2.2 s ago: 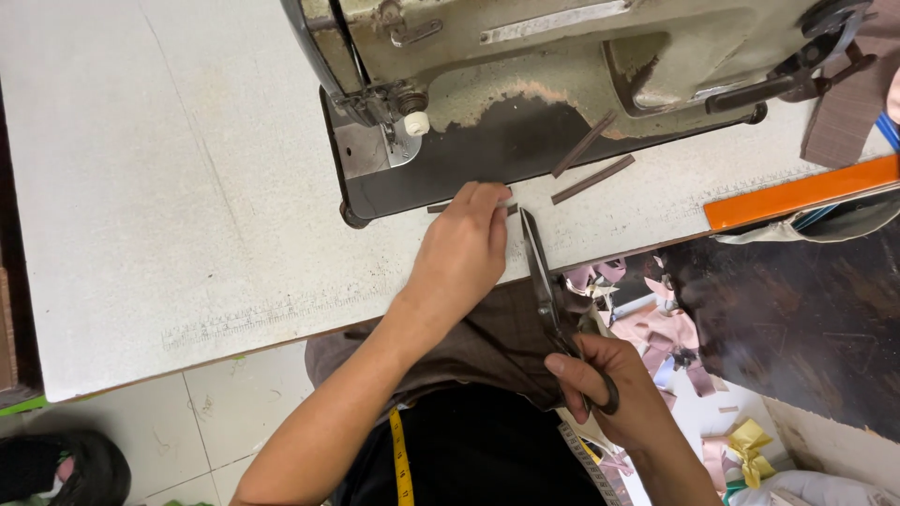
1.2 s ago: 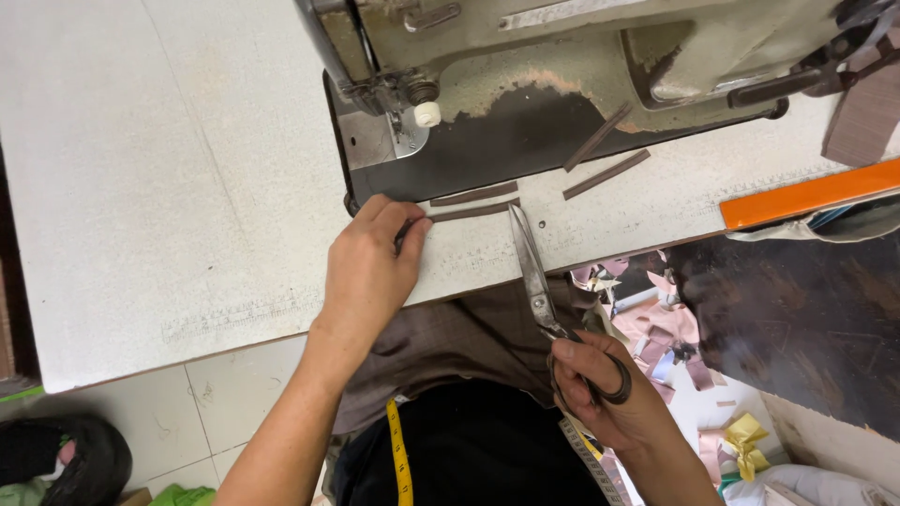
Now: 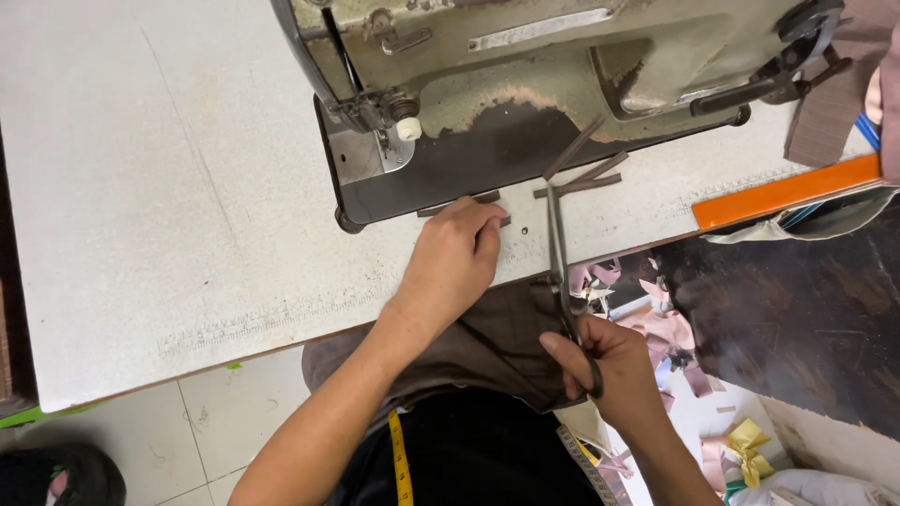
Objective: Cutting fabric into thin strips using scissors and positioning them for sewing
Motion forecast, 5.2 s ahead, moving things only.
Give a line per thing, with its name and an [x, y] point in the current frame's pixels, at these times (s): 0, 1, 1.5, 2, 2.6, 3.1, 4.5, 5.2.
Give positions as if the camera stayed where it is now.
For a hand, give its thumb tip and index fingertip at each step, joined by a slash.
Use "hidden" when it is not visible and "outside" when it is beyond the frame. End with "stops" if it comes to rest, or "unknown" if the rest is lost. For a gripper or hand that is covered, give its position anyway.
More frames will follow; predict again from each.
metal tailor's scissors: [561, 292] [527, 312] [515, 319] [537, 298] [530, 311] [531, 311] [680, 281] [741, 317]
long brown fabric strip: [503, 221] [449, 223] [460, 220] [503, 230] [475, 228] [453, 226] [601, 203] hidden
left hand: [493, 222]/[505, 214] [409, 232]/[407, 222] [415, 230]/[416, 234] [495, 231]/[496, 236] [485, 222]/[491, 207] [414, 239]/[411, 230] [589, 300]/[599, 274] [605, 191]/[600, 124]
right hand: [545, 338]/[581, 371] [540, 348]/[561, 381] [520, 374]/[542, 397] [524, 346]/[564, 374] [537, 350]/[560, 384] [544, 349]/[563, 381] [647, 311]/[658, 343] [682, 342]/[715, 386]

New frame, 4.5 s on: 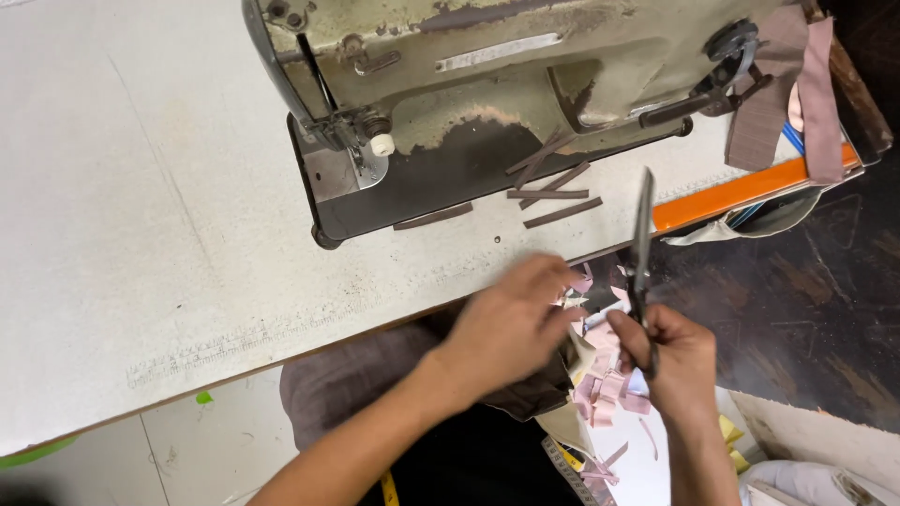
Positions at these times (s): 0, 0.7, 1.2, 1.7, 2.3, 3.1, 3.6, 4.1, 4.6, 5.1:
metal tailor's scissors: [638, 281] [645, 315] [717, 285] [602, 272] [515, 172] [513, 90] stops
brown fabric garment: [368, 377] [368, 377] [368, 377] [368, 377] [368, 377] [412, 444] [394, 480] [415, 381] [276, 454] [203, 497]
left hand: [558, 303]/[565, 279] [567, 202]/[557, 142] [524, 140]/[553, 98] [517, 121]/[524, 113] [428, 345]/[444, 344] [449, 390]/[460, 339] [308, 449]/[305, 440] [331, 445]/[332, 442] [333, 445]/[331, 426] [252, 478]/[268, 481]
right hand: [613, 313]/[625, 342] [648, 340]/[681, 379] [707, 300]/[730, 328] [612, 311]/[643, 323] [513, 210]/[518, 194] [508, 368]/[514, 382] [581, 266]/[600, 284] [470, 379]/[470, 377] [358, 327]/[351, 276] [242, 386]/[183, 304]

